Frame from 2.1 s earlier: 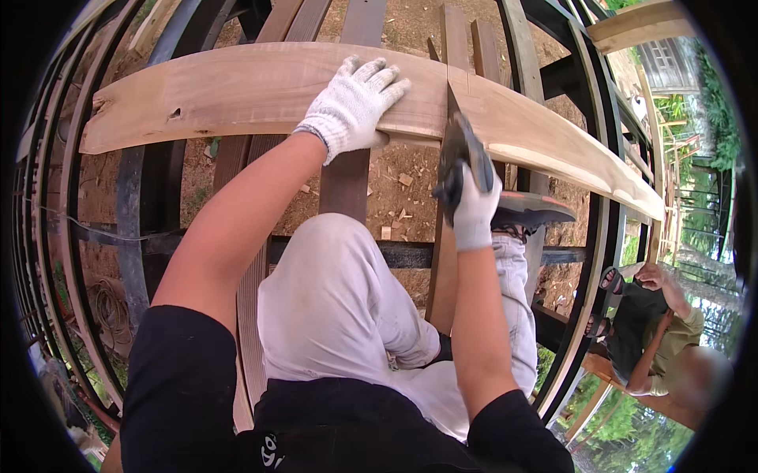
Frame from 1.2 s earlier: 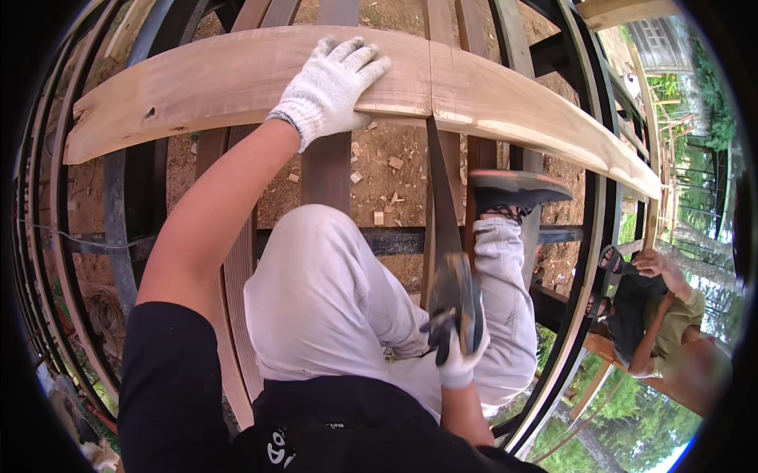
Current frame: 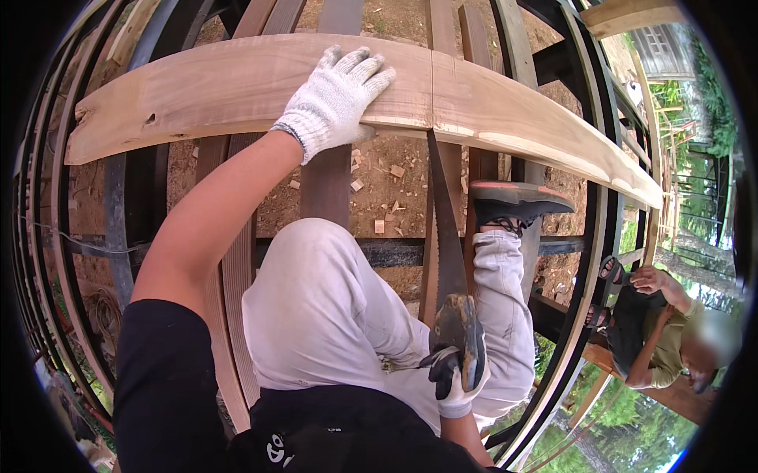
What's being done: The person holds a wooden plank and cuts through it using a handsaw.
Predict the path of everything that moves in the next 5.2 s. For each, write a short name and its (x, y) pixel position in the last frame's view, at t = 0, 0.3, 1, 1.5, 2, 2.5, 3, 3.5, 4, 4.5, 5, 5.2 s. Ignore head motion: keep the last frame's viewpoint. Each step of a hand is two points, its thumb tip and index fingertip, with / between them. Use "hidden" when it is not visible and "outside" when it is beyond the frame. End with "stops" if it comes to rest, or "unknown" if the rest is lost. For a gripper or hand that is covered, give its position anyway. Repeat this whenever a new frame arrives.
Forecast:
handsaw with dark handle: (451, 266) (443, 143) (440, 206) (448, 146) (447, 133) (431, 139) (437, 233) (507, 263) (477, 202) (485, 177) (480, 124) (480, 131)
long pale wooden plank: (386, 83) (393, 85) (378, 82) (396, 86) (395, 86) (380, 85) (372, 84) (394, 87) (383, 87) (404, 95) stops
left hand: (365, 124)/(388, 69) (370, 123)/(395, 71) (353, 116)/(376, 64) (369, 118)/(391, 66) (376, 122)/(391, 68) (357, 61)/(332, 37) (344, 57)/(325, 30) (436, 161)/(450, 122) (353, 66)/(333, 29) (374, 67)/(351, 39) (374, 68)/(348, 40) (371, 67)/(346, 43)
right hand: (448, 323)/(457, 296) (435, 183)/(451, 161) (444, 255)/(453, 232) (440, 182)/(453, 160) (437, 173)/(455, 150) (414, 166)/(446, 138) (411, 288)/(448, 246) (474, 344)/(508, 310) (473, 288)/(489, 258) (485, 245)/(493, 233) (483, 171)/(493, 149) (484, 189)/(483, 175)

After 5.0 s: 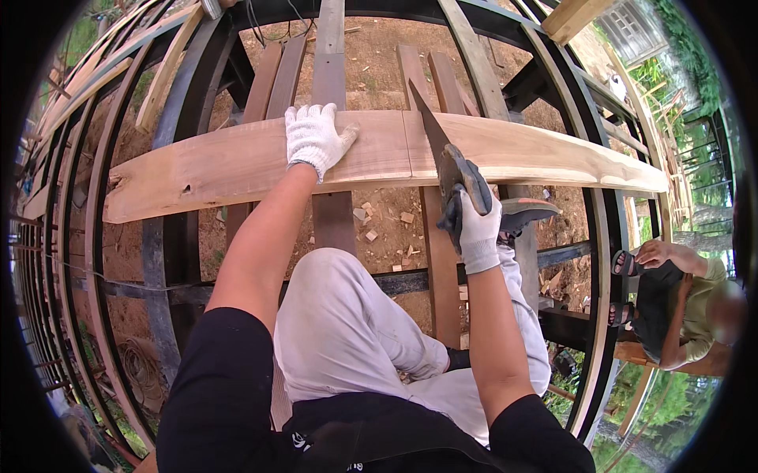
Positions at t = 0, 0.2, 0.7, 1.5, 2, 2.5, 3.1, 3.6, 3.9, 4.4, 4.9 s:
handsaw with dark handle: (444, 156) (443, 162) (444, 151) (451, 202) (433, 171) (443, 143) (430, 141) (441, 142) (448, 222) (438, 186) (439, 147)
right hand: (454, 195)/(460, 175) (455, 209)/(454, 198) (457, 173)/(458, 171) (464, 265)/(468, 249) (444, 209)/(447, 199) (452, 181)/(460, 172) (439, 174)/(448, 159) (452, 189)/(461, 171) (460, 297)/(463, 275) (447, 247)/(454, 226) (447, 187)/(455, 175)

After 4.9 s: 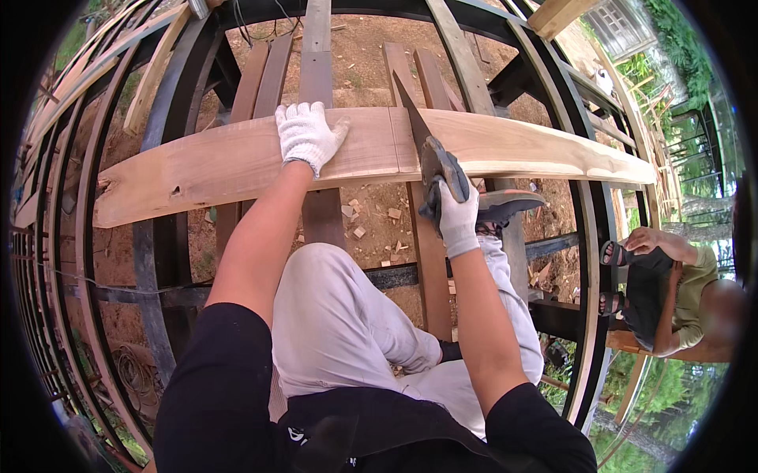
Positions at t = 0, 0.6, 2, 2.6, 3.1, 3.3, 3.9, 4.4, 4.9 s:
handsaw with dark handle: (426, 144) (424, 155) (445, 236) (441, 233) (437, 223) (432, 188) (433, 171) (434, 292) (395, 263)
long pale wooden plank: (370, 143) (366, 144) (366, 145) (363, 145) (363, 145) (366, 144) (370, 143) (356, 130) (352, 136)
left hand: (343, 122)/(316, 111) (340, 126)/(312, 113) (340, 122)/(310, 109) (338, 123)/(307, 110) (338, 123)/(310, 110) (341, 124)/(311, 110) (345, 122)/(315, 107) (309, 202)/(300, 173) (297, 279)/(287, 259)
right hand: (435, 184)/(443, 171) (429, 196)/(442, 176) (457, 306)/(463, 285) (455, 305)/(458, 282) (445, 291)/(449, 270) (442, 246)/(451, 226) (440, 234)/(447, 213) (436, 362)/(451, 325) (431, 332)/(447, 306)

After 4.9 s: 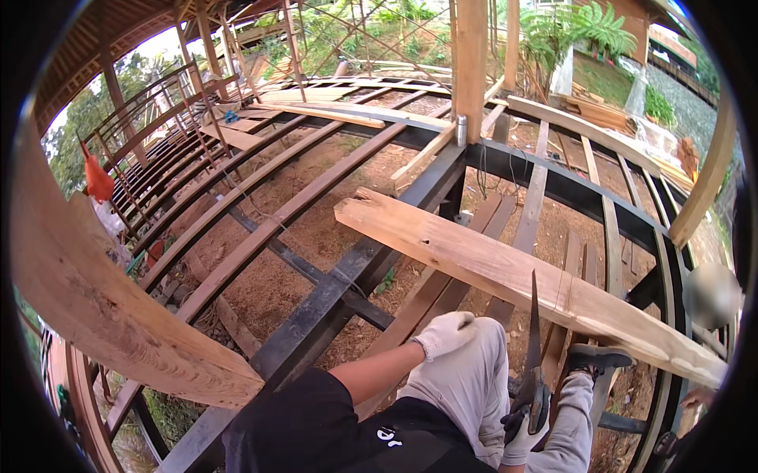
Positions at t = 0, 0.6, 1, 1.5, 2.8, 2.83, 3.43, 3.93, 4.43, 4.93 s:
handsaw with dark handle: (533, 355) (552, 337) (583, 325) (573, 330) (640, 389) (634, 382) (567, 375) (570, 347) (563, 297) (573, 302)
left hand: (476, 331)/(470, 322) (477, 362)/(474, 330) (472, 346)/(475, 315) (478, 352)/(481, 322) (479, 351)/(479, 320) (479, 351)/(479, 320) (484, 353)/(487, 322) (484, 353)/(486, 324) (478, 344)/(479, 315) (489, 354)/(489, 323)
right hand: (528, 413)/(547, 402) (531, 376)/(548, 345) (554, 366)/(561, 346) (544, 376)/(547, 358) (597, 447)/(632, 432) (590, 444)/(624, 428) (552, 427)/(570, 408) (562, 388)/(579, 372) (559, 322)/(572, 313) (569, 331)/(581, 317)

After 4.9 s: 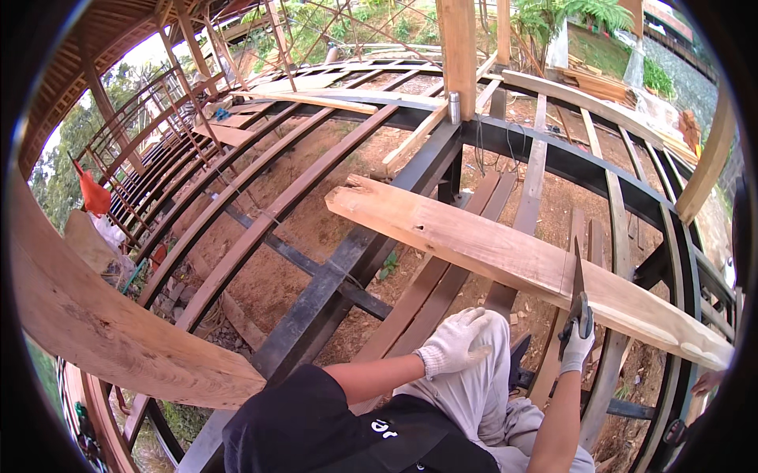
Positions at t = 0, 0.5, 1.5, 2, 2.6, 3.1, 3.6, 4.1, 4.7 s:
handsaw with dark handle: (578, 290) (574, 300) (582, 294) (572, 325) (576, 310) (566, 338) (565, 342) (566, 334) (566, 346)
long pale wooden plank: (529, 263) (538, 268) (552, 276) (548, 273) stops
left hand: (488, 349)/(488, 315) (535, 276)/(531, 248) (550, 266)/(547, 240) (548, 266)/(543, 239) (549, 265)/(544, 239) (568, 289)/(567, 264) (567, 292)/(566, 264) (567, 293)/(566, 265) (538, 289)/(544, 258)
right hand: (574, 320)/(587, 305) (561, 331)/(577, 317) (570, 331)/(583, 321) (558, 368)/(572, 356) (562, 354)/(577, 342) (552, 377)/(570, 363) (547, 384)/(566, 369) (550, 373)/(564, 364) (548, 383)/(564, 370)

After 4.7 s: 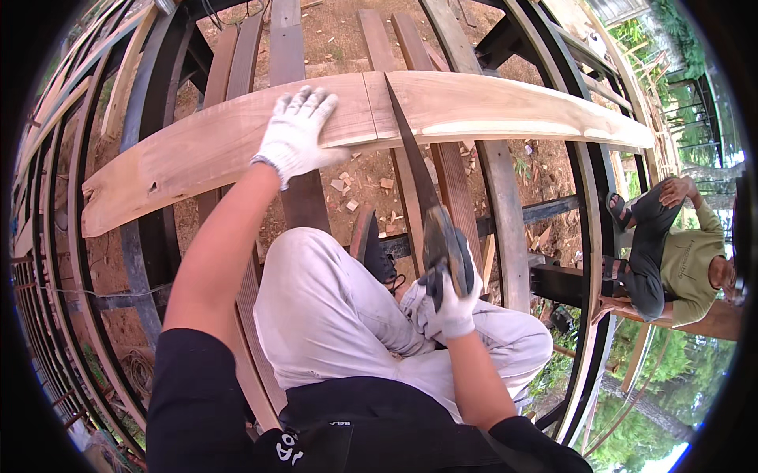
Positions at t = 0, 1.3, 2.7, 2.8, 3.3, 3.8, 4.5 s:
handsaw with dark handle: (429, 199) (429, 188) (410, 119) (417, 161) (412, 160) (410, 163) (420, 175)
left hand: (343, 142)/(331, 94) (329, 149)/(329, 94) (333, 151)/(333, 96) (327, 152)/(327, 97) stops
right hand: (433, 260)/(444, 230) (440, 247)/(453, 216) (421, 178)/(434, 151) (424, 228)/(439, 200) (423, 227)/(437, 200) (418, 228)/(427, 204) (429, 236)/(442, 210)

